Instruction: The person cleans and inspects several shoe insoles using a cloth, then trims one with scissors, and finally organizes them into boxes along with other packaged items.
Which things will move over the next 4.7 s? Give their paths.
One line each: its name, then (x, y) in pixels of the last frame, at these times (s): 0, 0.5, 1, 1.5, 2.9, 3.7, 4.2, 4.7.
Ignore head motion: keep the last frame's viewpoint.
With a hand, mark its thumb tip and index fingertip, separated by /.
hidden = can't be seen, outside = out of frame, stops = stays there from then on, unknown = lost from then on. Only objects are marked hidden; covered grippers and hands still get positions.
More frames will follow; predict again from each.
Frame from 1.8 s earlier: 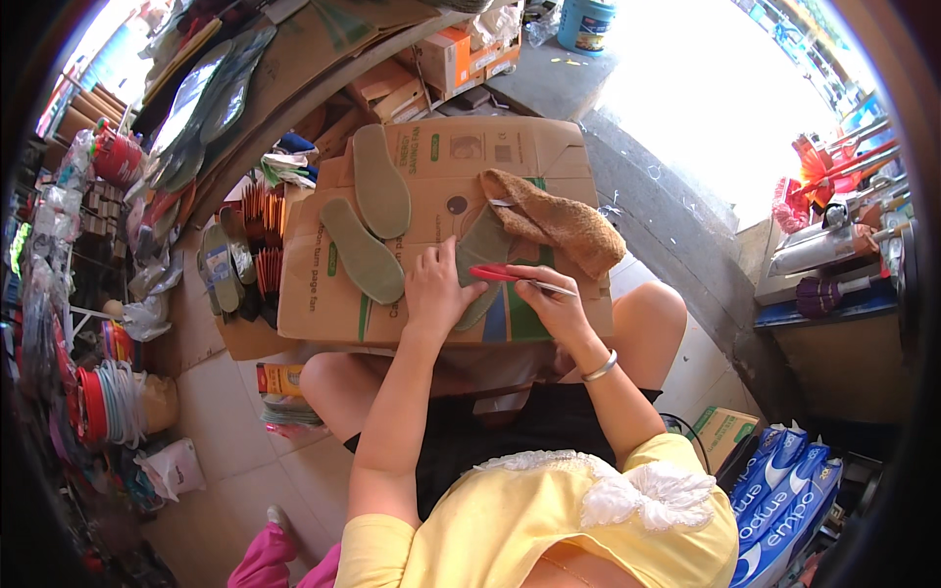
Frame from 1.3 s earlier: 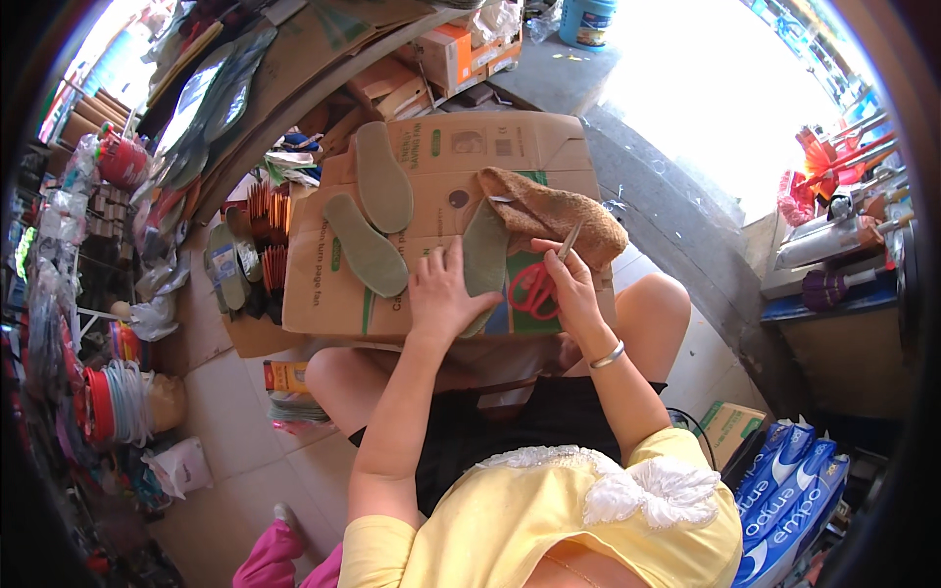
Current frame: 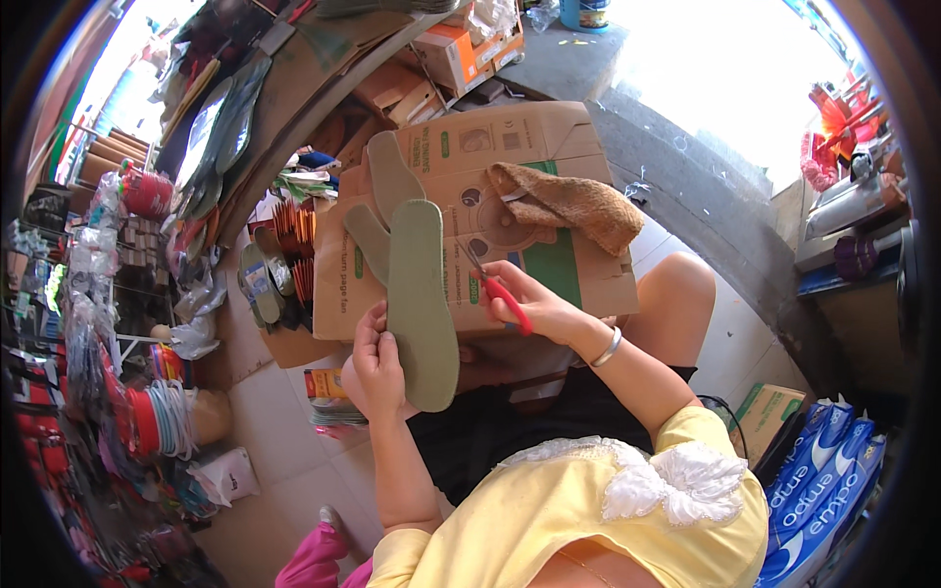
red-handled scissors: (493, 285) (474, 264) (479, 260) (571, 198) (561, 207) (601, 217) (556, 212) (558, 214)
large green insole: (421, 306) (432, 311) (437, 310) (518, 241) (501, 254) (495, 258) stops
left hand: (386, 335)/(384, 305) (391, 345)/(389, 315) (395, 344)/(393, 314) (449, 273)/(453, 239) (445, 290)/(449, 256) (447, 292)/(448, 259) stops
right hand: (494, 303)/(478, 275) (454, 289)/(467, 247) (464, 277)/(474, 242) (550, 208)/(561, 176) (542, 223)/(550, 184) (580, 220)/(582, 197) (538, 237)/(554, 199) (539, 234)/(556, 196)

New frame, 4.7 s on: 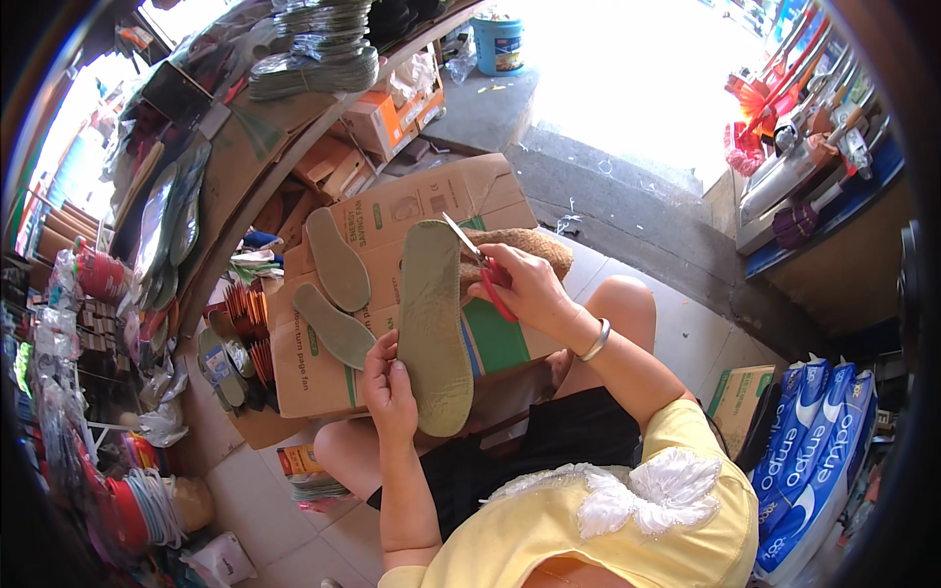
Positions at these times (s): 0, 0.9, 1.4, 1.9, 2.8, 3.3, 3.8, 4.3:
red-handled scissors: (485, 270) (502, 262) (478, 181) (473, 195) stops
brown cloth: (532, 247) (532, 247) (532, 247) (463, 268) (439, 363) (431, 319) (433, 355) (485, 290)
large green insole: (434, 328) (388, 359) (377, 390) (352, 389) (407, 401) (395, 403) (396, 388) (154, 302)
left hand: (394, 363)/(389, 334) (365, 392)/(358, 367) (368, 415)/(358, 394) (362, 407)/(361, 386) (411, 406)/(442, 394) (374, 444)/(398, 423) (404, 441)/(410, 422) (140, 390)/(141, 363)
right hand: (472, 291)/(482, 252) (497, 274)/(492, 248) (482, 195)/(488, 188) (481, 274)/(475, 252) (437, 400)/(423, 393) (431, 341)/(420, 330) (442, 341)/(435, 330) (479, 261)/(479, 250)

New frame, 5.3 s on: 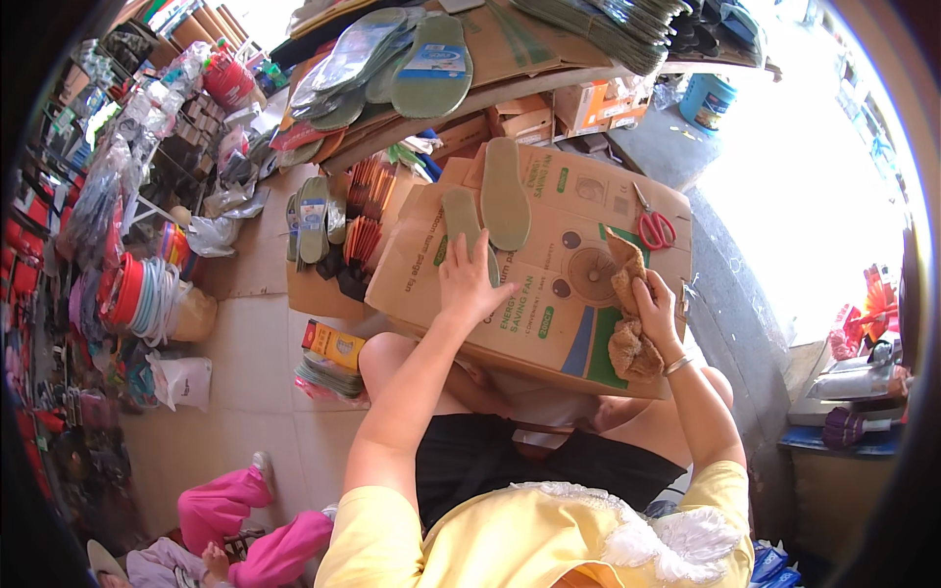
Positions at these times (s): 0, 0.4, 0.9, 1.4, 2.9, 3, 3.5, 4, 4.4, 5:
brown cloth: (632, 309) (628, 311) (589, 362) (541, 365) (602, 333) (658, 295) (677, 310) (679, 316) (641, 294) (581, 317)
small green insole: (466, 232) (443, 238) (561, 317) (559, 317) (596, 303) (570, 326) (575, 325) (573, 326) (556, 333) (428, 356)
left hand: (507, 285)/(480, 230) (448, 291)/(421, 242) (516, 375)/(503, 337) (511, 376)/(501, 344) (526, 376)/(525, 360) (527, 376)/(526, 362) (528, 371)/(525, 361) (535, 367)/(525, 357) (520, 372)/(514, 347) (355, 379)/(352, 370)
right hand: (634, 281)/(633, 276) (632, 281)/(630, 275) (536, 376)/(527, 353) (532, 364)/(519, 343) (566, 369)/(554, 344) (609, 321)/(598, 298) (619, 308)/(610, 292) (622, 301)/(618, 287) (621, 305)/(622, 279) (520, 330)/(502, 313)

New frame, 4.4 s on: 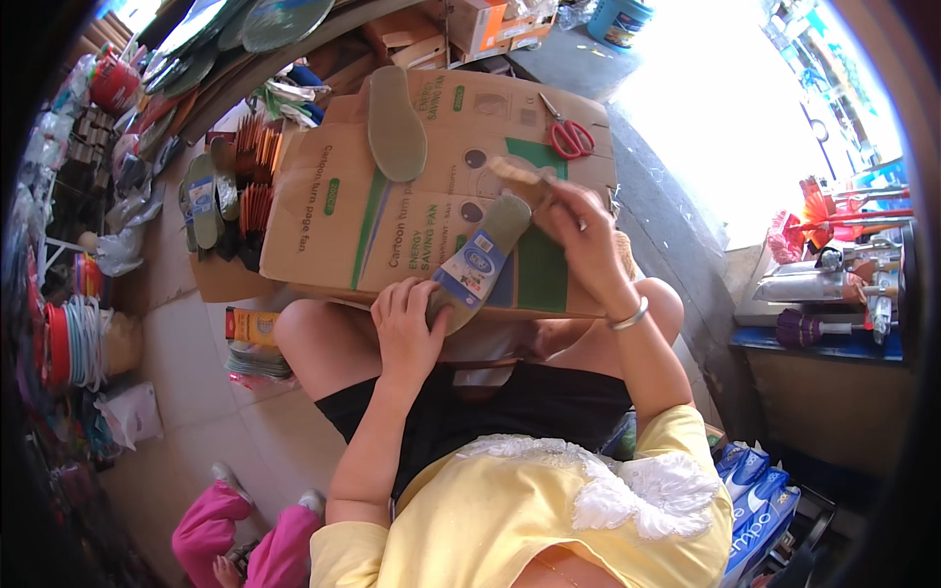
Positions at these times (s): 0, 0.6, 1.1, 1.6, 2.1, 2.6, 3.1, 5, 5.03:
brown cloth: (566, 209) (502, 241) (564, 306) (593, 245) (552, 224) (542, 227) (521, 263) (475, 297) (473, 305)
small green insole: (478, 263) (344, 315) (376, 320) (474, 272) (475, 269) (470, 271) (466, 245) (447, 218) (443, 219)
left hand: (446, 313)/(433, 287) (274, 361)/(269, 351) (283, 285)/(285, 272) (447, 226)/(438, 217) (461, 330)/(466, 333) (458, 323)/(461, 328) (452, 325)/(445, 314) (455, 269)/(444, 247) (450, 261)/(440, 239)
right hand: (546, 222)/(543, 194) (436, 267)/(413, 252) (562, 313)/(532, 305) (603, 255)/(587, 223) (500, 219)/(484, 202) (487, 241)/(467, 228) (458, 282)/(438, 274) (481, 210)/(462, 204) (475, 218)/(454, 215)

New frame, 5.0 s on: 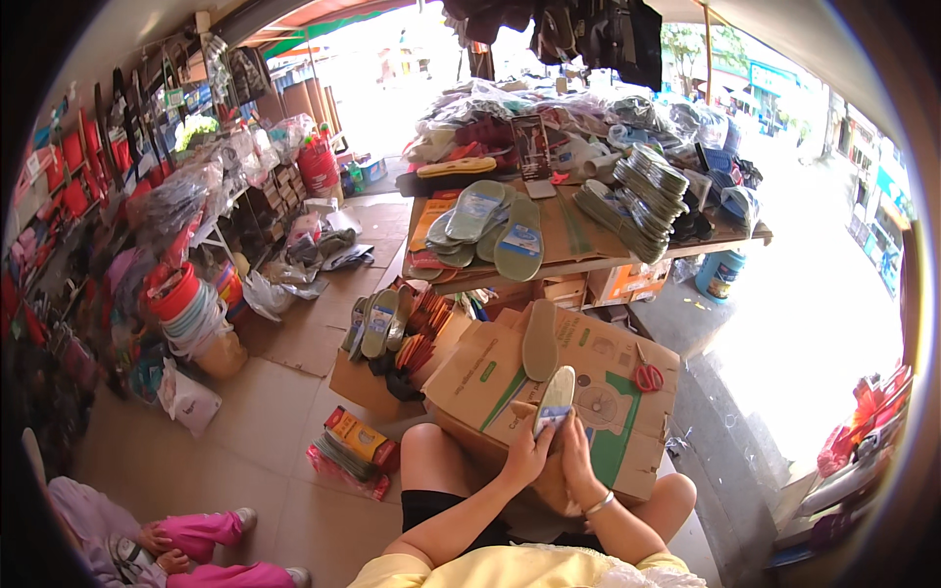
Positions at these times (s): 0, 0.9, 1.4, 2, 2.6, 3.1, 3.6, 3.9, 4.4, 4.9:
brown cloth: (553, 467) (606, 460) (603, 460) (603, 462) (589, 458) (597, 385) (464, 420) (543, 497) (644, 436) (630, 440)
small green insole: (553, 410) (501, 359) (521, 227) stops
green insole: (540, 340) (540, 340) (540, 340) (540, 340) (505, 374) (499, 458) (490, 461) (497, 442) (554, 423) (552, 427)
left hand: (550, 433)/(548, 420) (498, 374)/(485, 341) (476, 189)/(454, 167) (549, 390)/(539, 358) (460, 372)/(462, 350) (435, 425)/(444, 400) (431, 421)/(442, 399) (432, 411)/(441, 392) (488, 426)/(490, 411) (503, 436)/(505, 415)
right hand: (573, 412)/(561, 409) (596, 438)/(599, 422) (599, 440)/(602, 419) (602, 439)/(606, 419) (586, 458)/(602, 424) (590, 346)/(599, 324) (491, 434)/(468, 417) (575, 496)/(558, 495) (642, 452)/(636, 425) (589, 433)/(580, 411)

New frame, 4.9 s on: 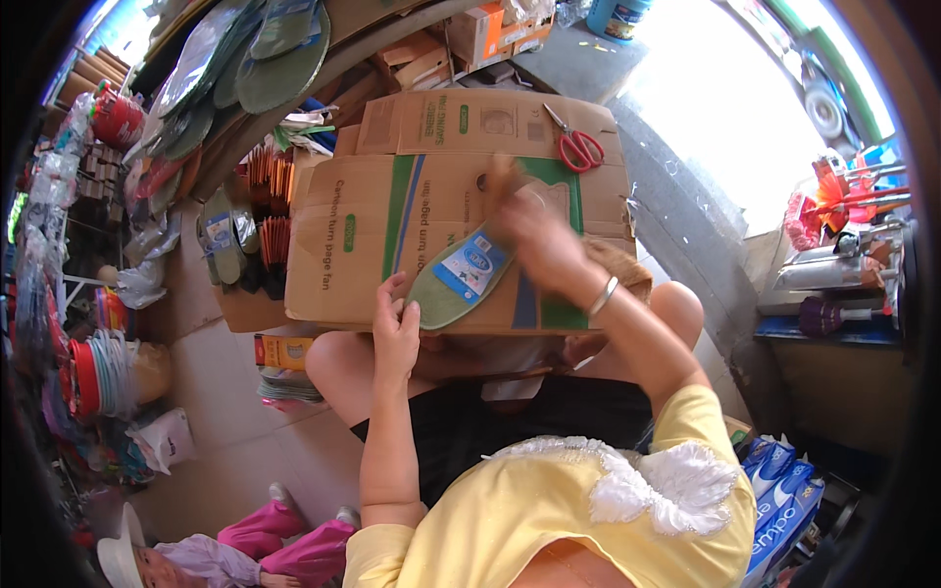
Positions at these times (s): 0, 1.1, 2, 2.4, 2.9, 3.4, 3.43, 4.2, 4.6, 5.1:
brown cloth: (581, 243) (505, 291) (530, 236) (531, 253) (532, 245) (506, 279) (512, 271) (545, 221) (558, 187) (549, 270)
green insole: (468, 270) (480, 254) (466, 262) (469, 252) (467, 258) (474, 244) (478, 245) (390, 312) (489, 221) (489, 256)
left hand: (411, 304)/(399, 275) (417, 293)/(402, 266) (419, 297)/(407, 272) (422, 297)/(404, 271) (427, 295)/(408, 270) (424, 298)/(400, 269) (426, 299)/(401, 269) (334, 324)/(311, 275) (460, 185)/(448, 142) (521, 357)/(519, 322)
right hand: (521, 253)/(496, 228) (480, 296)/(449, 283) (476, 258)/(454, 239) (469, 286)/(447, 262) (660, 154)/(660, 125) (461, 299)/(441, 263) (466, 287)/(446, 252) (524, 217)/(517, 193) (566, 194)/(552, 183) (505, 290)/(481, 267)

